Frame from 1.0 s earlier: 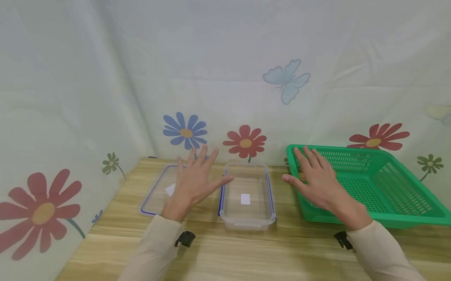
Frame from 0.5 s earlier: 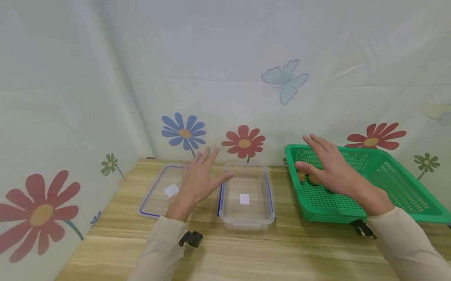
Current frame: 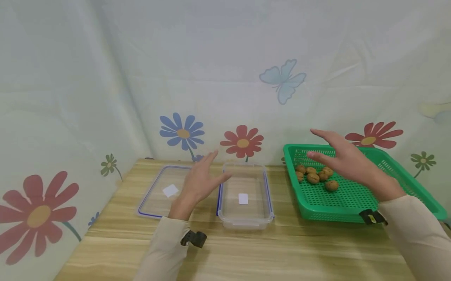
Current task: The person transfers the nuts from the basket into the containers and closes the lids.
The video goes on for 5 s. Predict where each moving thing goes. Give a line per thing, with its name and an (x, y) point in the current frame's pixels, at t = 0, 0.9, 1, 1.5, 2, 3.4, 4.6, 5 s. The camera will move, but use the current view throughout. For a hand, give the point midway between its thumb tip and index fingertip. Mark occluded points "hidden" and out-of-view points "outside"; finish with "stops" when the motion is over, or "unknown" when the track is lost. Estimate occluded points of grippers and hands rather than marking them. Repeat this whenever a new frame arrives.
brown walnut: (331, 186) (331, 186) (331, 186) (331, 186) (331, 186) (331, 186) (325, 172) (322, 162)
left hand: (220, 160) (220, 169) (221, 170) (221, 173) (220, 176) stops
right hand: (303, 142) (315, 142) (315, 143) (318, 148) (319, 156) (323, 181) (318, 169) (315, 160)

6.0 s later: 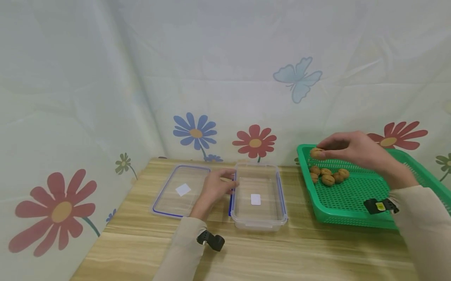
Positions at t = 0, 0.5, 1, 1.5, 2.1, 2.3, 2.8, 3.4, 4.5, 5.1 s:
brown walnut: (317, 154) (301, 159) (285, 169) (273, 177) (260, 186) (255, 190) (250, 197) (246, 204) stops
right hand: (311, 153) (297, 158) (281, 167) (269, 174) (256, 184) (251, 187) (245, 195) (240, 202) stops

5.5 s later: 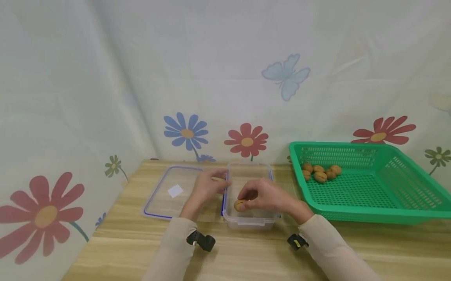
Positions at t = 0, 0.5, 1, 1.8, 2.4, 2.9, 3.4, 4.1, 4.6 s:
brown walnut: (240, 205) (240, 206) (240, 206) (240, 209) (239, 213) stops
right hand: (235, 203) (235, 204) (235, 203) (235, 207) (236, 212) (236, 207) (246, 186) (286, 155) (304, 144)

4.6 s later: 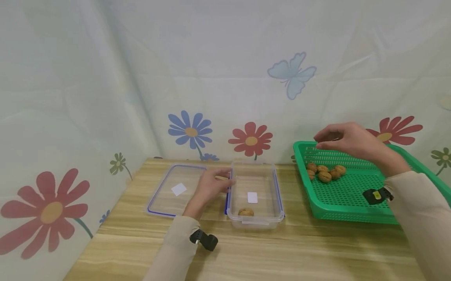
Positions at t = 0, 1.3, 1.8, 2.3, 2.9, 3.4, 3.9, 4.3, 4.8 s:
brown walnut: (325, 176) (325, 176) (325, 178) (323, 180) (321, 176) (318, 160) (315, 152) (309, 153) (296, 163)
right hand: (308, 144) (318, 168) (318, 172) (315, 176) (314, 174) (312, 159) (309, 153) (304, 153) (292, 162)

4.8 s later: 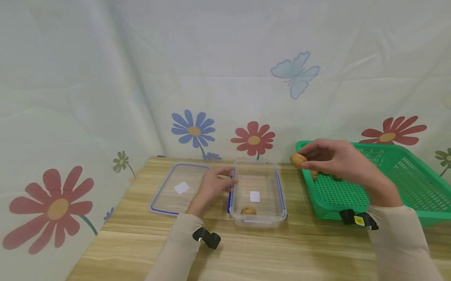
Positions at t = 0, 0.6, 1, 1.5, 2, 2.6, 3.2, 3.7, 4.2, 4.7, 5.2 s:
brown walnut: (299, 161) (286, 170) (279, 177) (274, 187) (271, 197) (266, 206) (264, 212) (263, 212) (271, 212) stops
right hand: (295, 161) (281, 171) (275, 177) (269, 186) (266, 196) (260, 204) (258, 209) (258, 211) (257, 208) (266, 185) (286, 167)

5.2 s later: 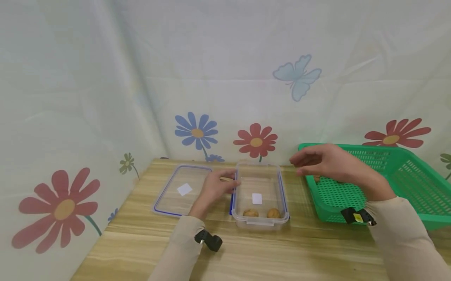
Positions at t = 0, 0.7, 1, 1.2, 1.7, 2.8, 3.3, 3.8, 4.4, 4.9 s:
brown walnut: (317, 179) (317, 179) (317, 179) (317, 179) (317, 179) (315, 178) (315, 178) (316, 169) (319, 153) (308, 152)
right hand: (287, 169) (309, 152) (313, 150) (311, 152) (310, 161) (307, 175) (307, 177) (310, 165) (315, 152) (305, 150)

